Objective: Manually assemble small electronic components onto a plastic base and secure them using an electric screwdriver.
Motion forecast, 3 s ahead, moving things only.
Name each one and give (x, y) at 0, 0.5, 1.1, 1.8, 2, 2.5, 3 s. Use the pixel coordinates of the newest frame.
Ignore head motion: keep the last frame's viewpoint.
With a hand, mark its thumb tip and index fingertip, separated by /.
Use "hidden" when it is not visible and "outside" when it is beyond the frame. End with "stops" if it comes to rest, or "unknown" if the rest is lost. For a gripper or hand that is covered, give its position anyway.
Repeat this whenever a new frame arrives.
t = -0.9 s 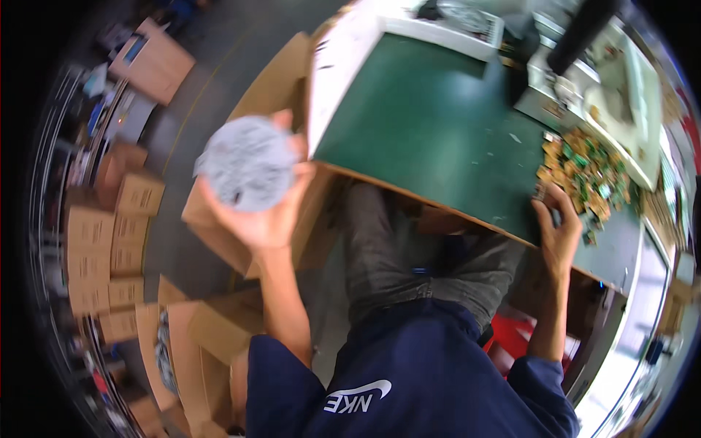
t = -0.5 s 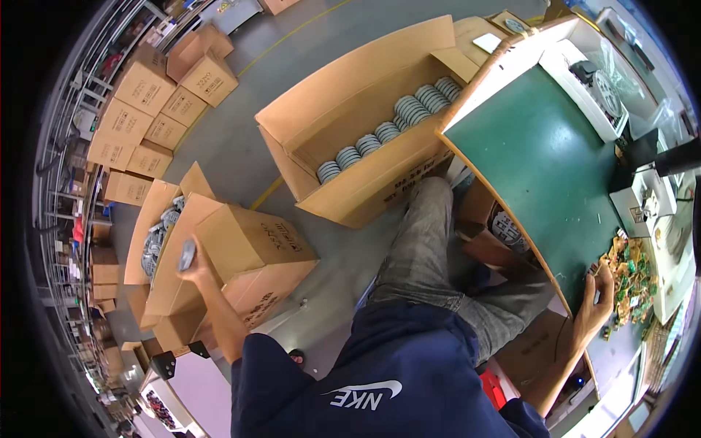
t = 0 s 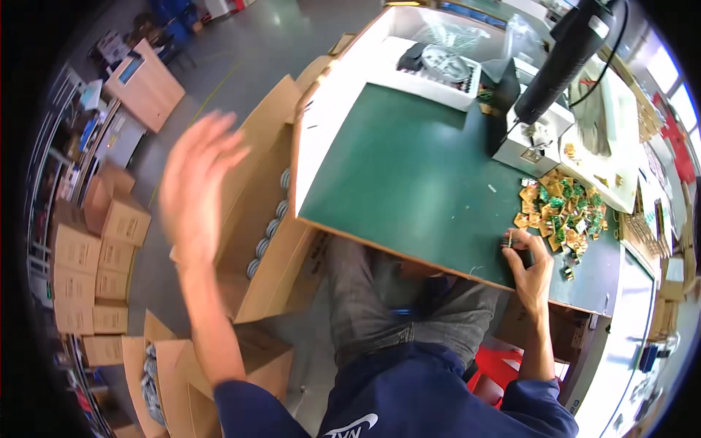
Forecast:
round gray plastic base: (446, 64) (448, 66) (428, 174) (427, 180) (400, 174) (379, 182) (383, 192)
left hand: (213, 158)/(214, 120) (443, 87)/(450, 45) (406, 188)/(453, 137) (445, 206)/(411, 142) (385, 184)/(409, 143) (321, 182)/(402, 140) (320, 191)/(413, 154)

